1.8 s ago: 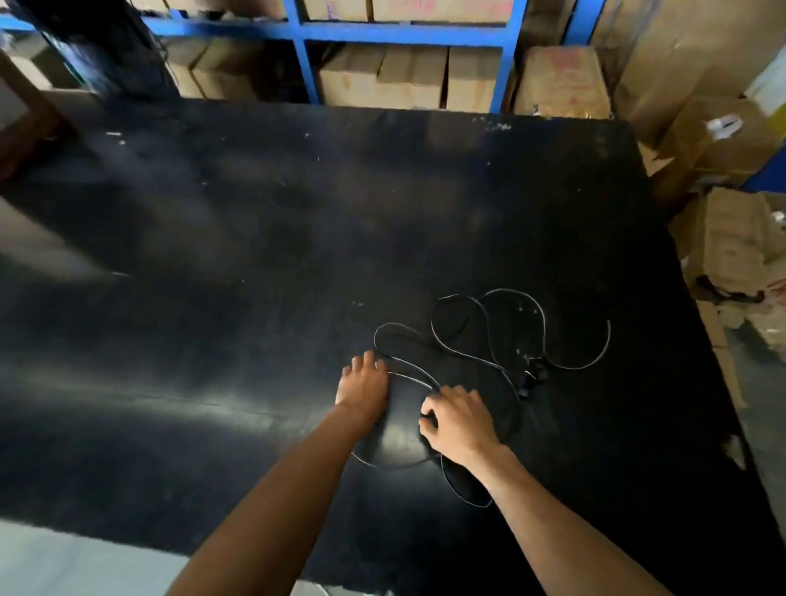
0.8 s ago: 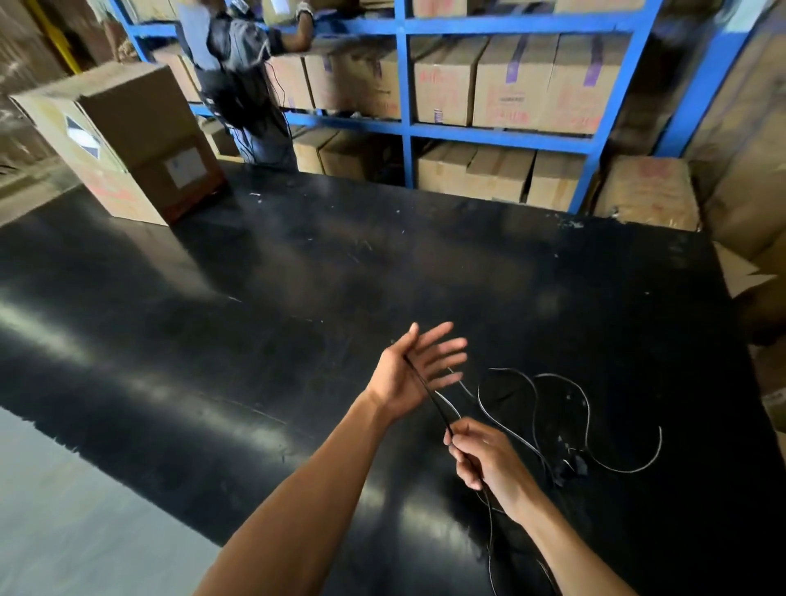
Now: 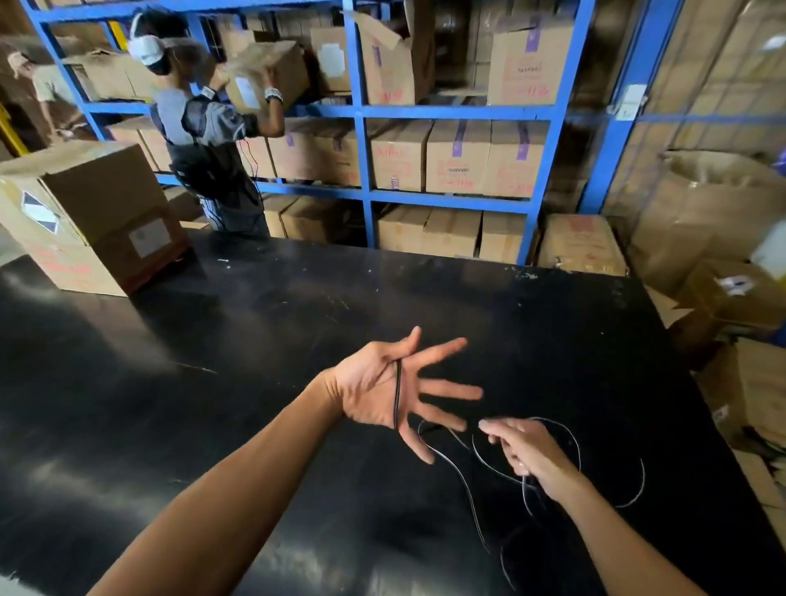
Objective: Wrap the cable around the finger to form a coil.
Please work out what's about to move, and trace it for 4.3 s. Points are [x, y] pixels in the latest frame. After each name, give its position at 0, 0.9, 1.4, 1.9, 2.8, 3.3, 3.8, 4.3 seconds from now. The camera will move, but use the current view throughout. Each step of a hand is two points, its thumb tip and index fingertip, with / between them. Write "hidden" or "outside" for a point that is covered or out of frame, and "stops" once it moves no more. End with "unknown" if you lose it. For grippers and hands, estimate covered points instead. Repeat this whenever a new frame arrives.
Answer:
black cable: [461, 449] [437, 375] [429, 351] [434, 334] [414, 336] [446, 368] [424, 328] [448, 371]
left hand: [425, 335]/[470, 351] [390, 246]/[428, 240] [417, 328]/[439, 362] [381, 254]/[417, 254] [390, 286]/[424, 299] [436, 295]/[486, 321] [401, 281]/[432, 299] [442, 294]/[492, 323]
right hand: [479, 425]/[492, 444] [446, 403]/[425, 412] [452, 335]/[471, 338] [442, 370]/[424, 372] [461, 344]/[448, 337] [463, 372]/[473, 395] [478, 335]/[461, 347] [467, 376]/[479, 402]

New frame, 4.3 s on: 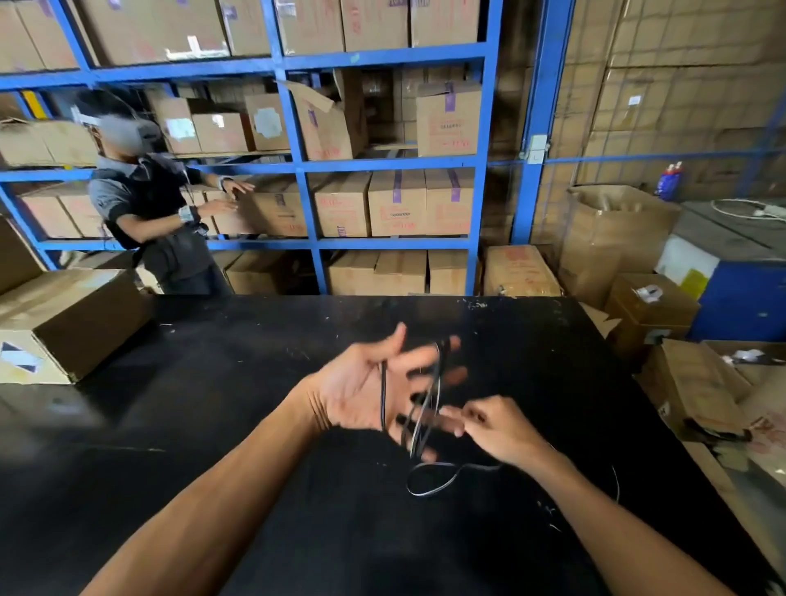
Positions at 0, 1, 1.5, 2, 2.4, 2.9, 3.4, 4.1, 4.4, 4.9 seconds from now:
black cable: [426, 406] [423, 430] [383, 370] [394, 373] [377, 383] [410, 376] [395, 369] [407, 356] [397, 372] [395, 380]
left hand: [411, 331]/[461, 353] [416, 355]/[465, 384] [355, 326]/[388, 337] [370, 312]/[419, 322] [352, 333]/[383, 353] [384, 315]/[434, 325] [357, 322]/[401, 335] [364, 306]/[409, 360] [353, 329]/[378, 382] [358, 348]/[372, 404]
right hand: [444, 408]/[458, 433] [435, 429]/[444, 429] [424, 382]/[413, 369] [424, 390]/[426, 411] [428, 352]/[424, 366] [425, 409]/[426, 429] [448, 338]/[438, 342] [445, 375]/[437, 370] [440, 359]/[426, 357] [420, 379]/[418, 364]

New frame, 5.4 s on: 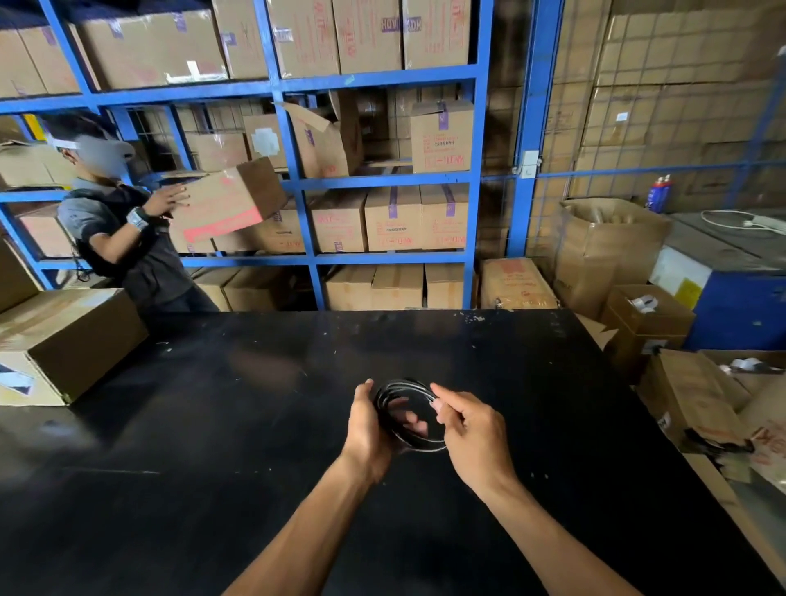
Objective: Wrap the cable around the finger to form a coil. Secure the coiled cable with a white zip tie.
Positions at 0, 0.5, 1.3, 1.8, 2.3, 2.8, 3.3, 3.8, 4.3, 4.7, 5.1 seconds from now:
black cable: [410, 415] [427, 436] [461, 457] [441, 451] [415, 448] [435, 431] [454, 421] [453, 417] [456, 429] [443, 389] [462, 382]
white and black tie strip: [468, 476] [468, 476] [468, 476] [468, 476] [459, 463] [456, 435] [451, 398] [446, 378] [454, 385] [429, 354] [445, 354]
left hand: [375, 380]/[413, 402] [424, 403]/[435, 393] [448, 426]/[458, 423] [431, 426]/[435, 427] [403, 422]/[405, 425] [424, 403]/[430, 408] [441, 392]/[450, 398] [437, 384]/[442, 387] [445, 391]/[444, 389] [415, 361]/[419, 359] [464, 406]/[456, 380]
right hand: [448, 408]/[434, 386] [445, 413]/[450, 372] [464, 426]/[465, 419] [441, 429]/[444, 423] [463, 464]/[464, 469] [449, 430]/[448, 428] [457, 405]/[468, 402] [456, 387]/[455, 380] [458, 392]/[456, 365] [459, 376]/[452, 366] [482, 364]/[467, 353]

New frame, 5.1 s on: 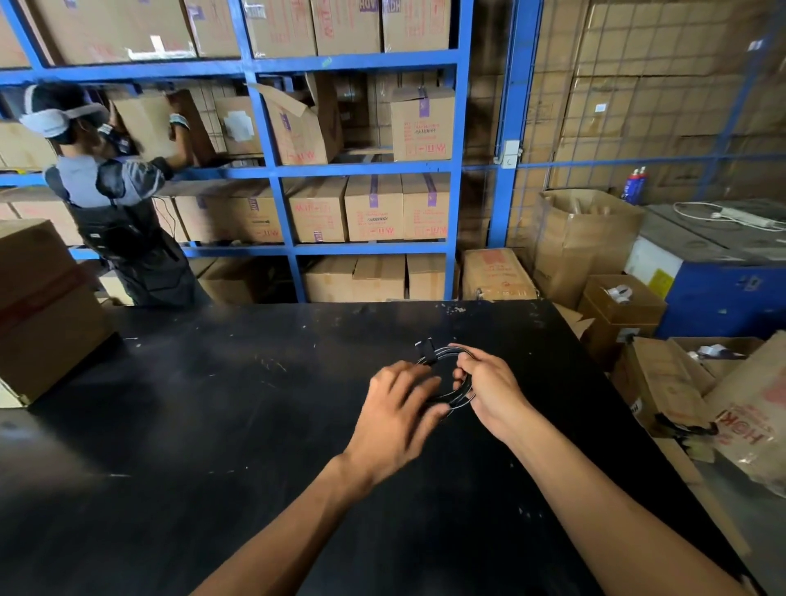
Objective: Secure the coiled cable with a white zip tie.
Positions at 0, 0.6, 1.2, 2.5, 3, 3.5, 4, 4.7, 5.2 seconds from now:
black cable: [442, 379] [448, 405] [447, 424] [452, 458] [468, 555] [492, 573] [467, 539] [457, 503] [447, 496]
white and black tie strip: [425, 350] [441, 388] hidden [459, 497] outside outside [476, 595] [474, 544] [426, 526]
white and black tie strip: outside outside outside outside outside [512, 503] [470, 519] [459, 480] [471, 477]
left hand: [444, 404]/[436, 377] [454, 426]/[454, 411] [426, 437]/[437, 419] [432, 432]/[440, 430] [452, 522]/[459, 522] [478, 532]/[476, 479] [463, 505]/[468, 514] [457, 467]/[466, 480] [437, 488]/[439, 485]
right hand: [462, 360]/[447, 348] [477, 394]/[463, 390] [465, 398]/[454, 405] [494, 442]/[490, 448] outside [519, 488]/[511, 481] [476, 495]/[464, 495] [465, 475]/[470, 482] [477, 476]/[484, 461]

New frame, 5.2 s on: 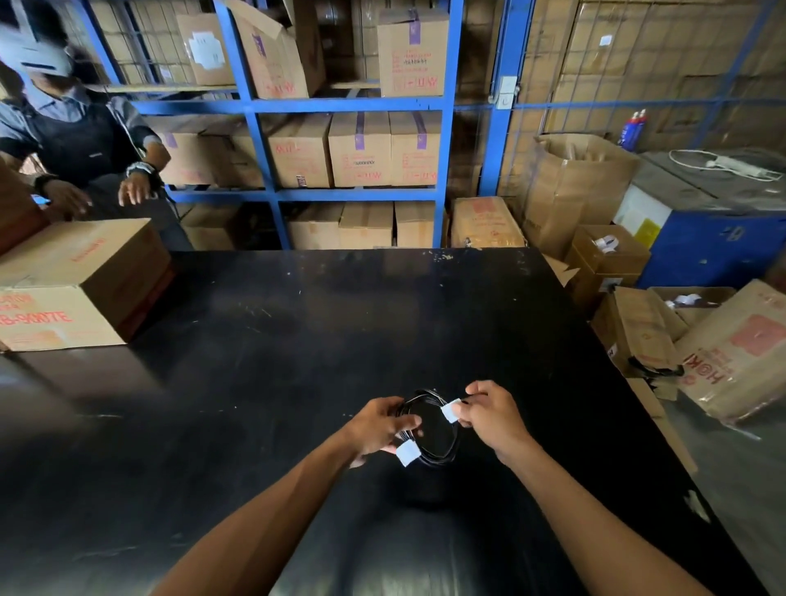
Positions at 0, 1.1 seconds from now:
white and black tie strip: [408, 452] [410, 423]
left hand: [419, 419]/[421, 417] [430, 421]/[402, 421]
right hand: [458, 409]/[465, 395] [456, 424]/[459, 420]

